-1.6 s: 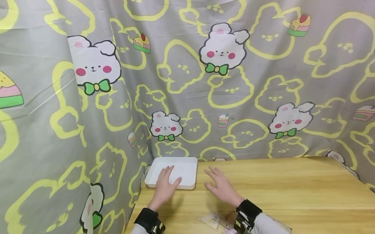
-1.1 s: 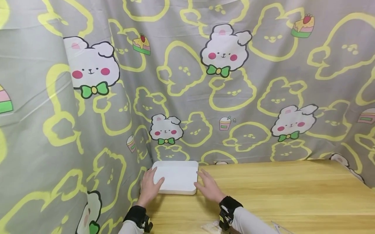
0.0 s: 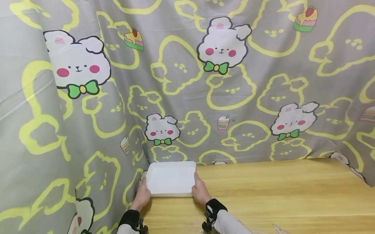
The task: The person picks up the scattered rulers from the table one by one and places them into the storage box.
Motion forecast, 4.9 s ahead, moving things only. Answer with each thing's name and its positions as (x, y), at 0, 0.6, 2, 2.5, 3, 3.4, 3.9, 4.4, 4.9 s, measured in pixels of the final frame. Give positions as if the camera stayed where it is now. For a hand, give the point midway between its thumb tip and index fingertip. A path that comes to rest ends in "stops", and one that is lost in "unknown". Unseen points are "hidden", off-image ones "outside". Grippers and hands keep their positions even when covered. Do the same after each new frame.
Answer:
white rectangular storage tray: (171, 179) (174, 179) (195, 181) (204, 182) (213, 181) (222, 181) stops
left hand: (148, 184) (151, 185) (173, 188) (181, 189) (191, 188) (200, 189) (200, 189) (204, 182) (219, 224)
right hand: (199, 180) (203, 179) (226, 182) (235, 181) (246, 182) (255, 181) (257, 182) (251, 174) (221, 208)

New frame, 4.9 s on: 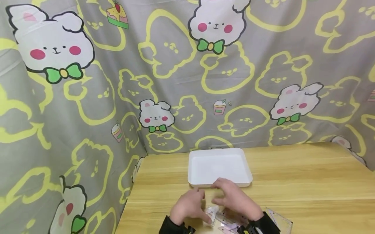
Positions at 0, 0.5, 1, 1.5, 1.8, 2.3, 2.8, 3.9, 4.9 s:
small clear triangle ruler: (210, 215) (209, 210) (205, 210) (206, 211) (206, 209) (204, 193) (202, 178) (198, 182) (199, 182)
left hand: (213, 211) (212, 214) (208, 217) (208, 211) (206, 203) (206, 185) (204, 168) (201, 175) (199, 177)
right hand: (216, 196) (212, 214) (210, 217) (210, 210) (211, 204) (212, 193) (209, 177) (207, 183) (208, 183)

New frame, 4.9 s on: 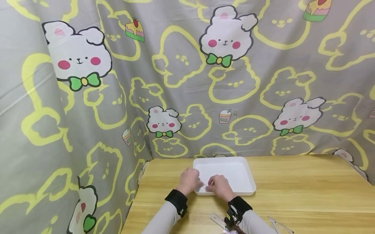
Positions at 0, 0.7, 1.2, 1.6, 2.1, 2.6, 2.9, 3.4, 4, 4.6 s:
pink isosceles triangle ruler: hidden outside outside outside outside (234, 230) (230, 218) (222, 189) (213, 172) (211, 178)
left hand: (203, 183) (205, 186) (224, 216) outside outside (236, 233) (231, 214) (222, 187) (213, 171) (212, 176)
right hand: (212, 188) (224, 191) (235, 218) outside outside (240, 230) (236, 210) (227, 187) (219, 171) (219, 175)

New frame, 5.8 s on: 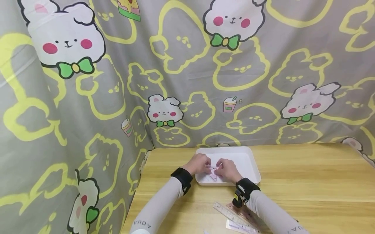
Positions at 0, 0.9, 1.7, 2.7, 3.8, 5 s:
long pink triangle ruler: (236, 209) (236, 209) (243, 207) (238, 205) (230, 168) (227, 174)
left hand: (215, 169) (234, 188) (246, 210) (241, 199) (228, 166) (226, 171)
right hand: (221, 170) (239, 187) (246, 210) (245, 207) (242, 165) (240, 173)

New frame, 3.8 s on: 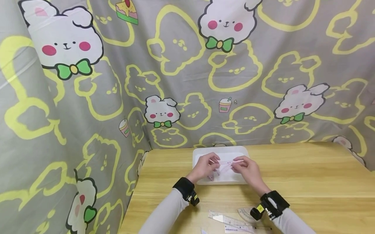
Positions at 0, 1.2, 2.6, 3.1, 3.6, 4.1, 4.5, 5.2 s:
long pink triangle ruler: (226, 166) (223, 173) stops
long clear triangle ruler: (204, 231) (204, 231) (204, 231) (204, 231) (204, 231) (204, 231) (204, 231) outside
left hand: (224, 164) (222, 171) (220, 173) (218, 174) (218, 189) (218, 228) outside outside
right hand: (238, 163) (236, 172) (235, 169) (234, 172) (232, 200) (224, 224) outside outside

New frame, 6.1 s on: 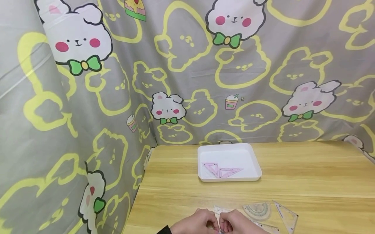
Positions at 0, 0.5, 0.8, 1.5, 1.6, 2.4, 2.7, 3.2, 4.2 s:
long clear triangle ruler: (219, 230) (222, 222) (228, 215) (232, 195) (232, 190) (240, 177) (242, 168) (245, 165) (246, 170)
left hand: outside (227, 216) (228, 204) (236, 189) (238, 182) (245, 171) (245, 166) (246, 167) (247, 173)
right hand: (226, 233) (227, 218) (232, 207) (241, 192) (241, 185) (251, 172) (252, 161) (253, 163) (253, 169)

